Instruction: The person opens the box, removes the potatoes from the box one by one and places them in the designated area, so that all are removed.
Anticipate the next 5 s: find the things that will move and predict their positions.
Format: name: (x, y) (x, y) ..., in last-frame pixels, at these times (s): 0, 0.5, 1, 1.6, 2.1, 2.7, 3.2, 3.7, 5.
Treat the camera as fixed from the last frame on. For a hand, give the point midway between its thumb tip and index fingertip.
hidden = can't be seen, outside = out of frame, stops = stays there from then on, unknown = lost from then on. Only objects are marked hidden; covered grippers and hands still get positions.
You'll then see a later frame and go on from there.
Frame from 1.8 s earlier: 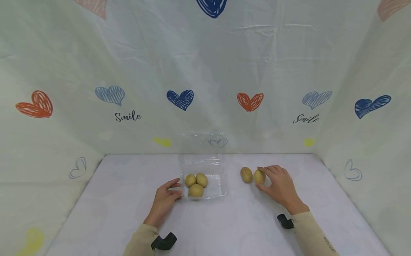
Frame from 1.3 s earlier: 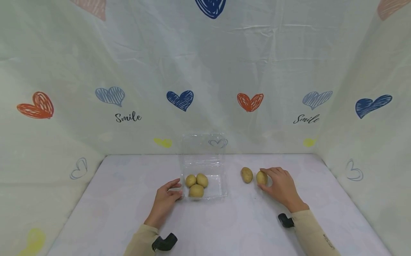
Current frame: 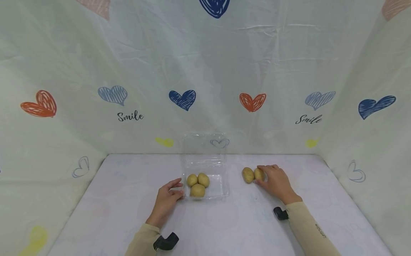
right hand: (257, 176) (258, 176) (258, 175) (242, 176) (226, 179) (212, 183) (205, 184) (202, 184) (201, 184)

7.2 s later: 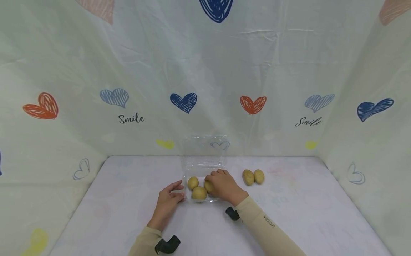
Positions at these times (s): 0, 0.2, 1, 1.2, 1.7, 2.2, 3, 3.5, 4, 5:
small yellow potato: (210, 186) (210, 186) (214, 184) (217, 182) (227, 181) (238, 181) (263, 181) (272, 181) (273, 182) (269, 178)
right hand: (206, 190) (206, 191) (209, 186) (212, 185) (221, 183) (234, 183) (260, 182) (270, 182) (271, 183) (267, 180)

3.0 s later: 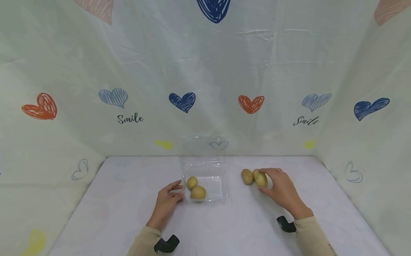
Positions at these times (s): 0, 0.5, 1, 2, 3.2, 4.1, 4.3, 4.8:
small yellow potato: (261, 180) (270, 180) (272, 181) (268, 178) stops
right hand: (259, 181) (269, 182) (269, 182) (265, 179) (267, 179) (257, 180) (249, 183) (226, 188)

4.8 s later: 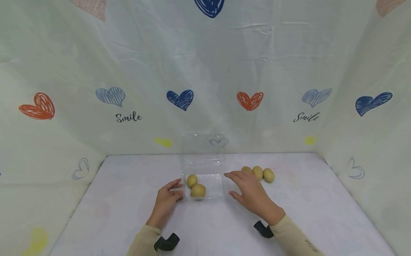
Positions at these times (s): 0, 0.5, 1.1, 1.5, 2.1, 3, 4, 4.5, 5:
large round yellow potato: (198, 191) (198, 191) (198, 191) (198, 191) (198, 191) (205, 188) (240, 182) (251, 189) (247, 190)
right hand: (226, 186) (209, 187) (201, 190) (198, 194) (195, 195) (203, 190) (240, 186) (252, 190) (255, 189)

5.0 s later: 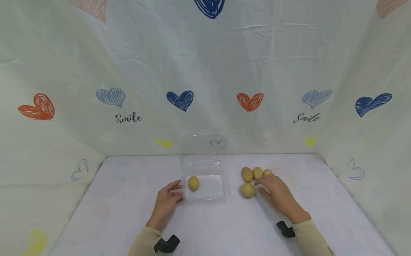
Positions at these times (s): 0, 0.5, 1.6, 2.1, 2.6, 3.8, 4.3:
large round yellow potato: (247, 191) (242, 205) (249, 194) stops
right hand: (255, 190) (243, 203) (248, 197) (249, 196) (250, 195) (208, 184) (197, 183)

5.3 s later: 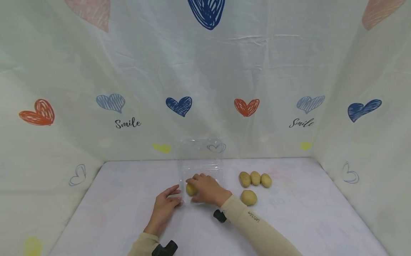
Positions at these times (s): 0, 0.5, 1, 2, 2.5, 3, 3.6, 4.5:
small yellow potato: (191, 189) (192, 189) (195, 189) (217, 186) (234, 185) (251, 187) (263, 190) (262, 194)
right hand: (187, 193) (187, 194) (191, 191) (213, 190) (232, 188) (248, 189) (261, 193) (259, 197)

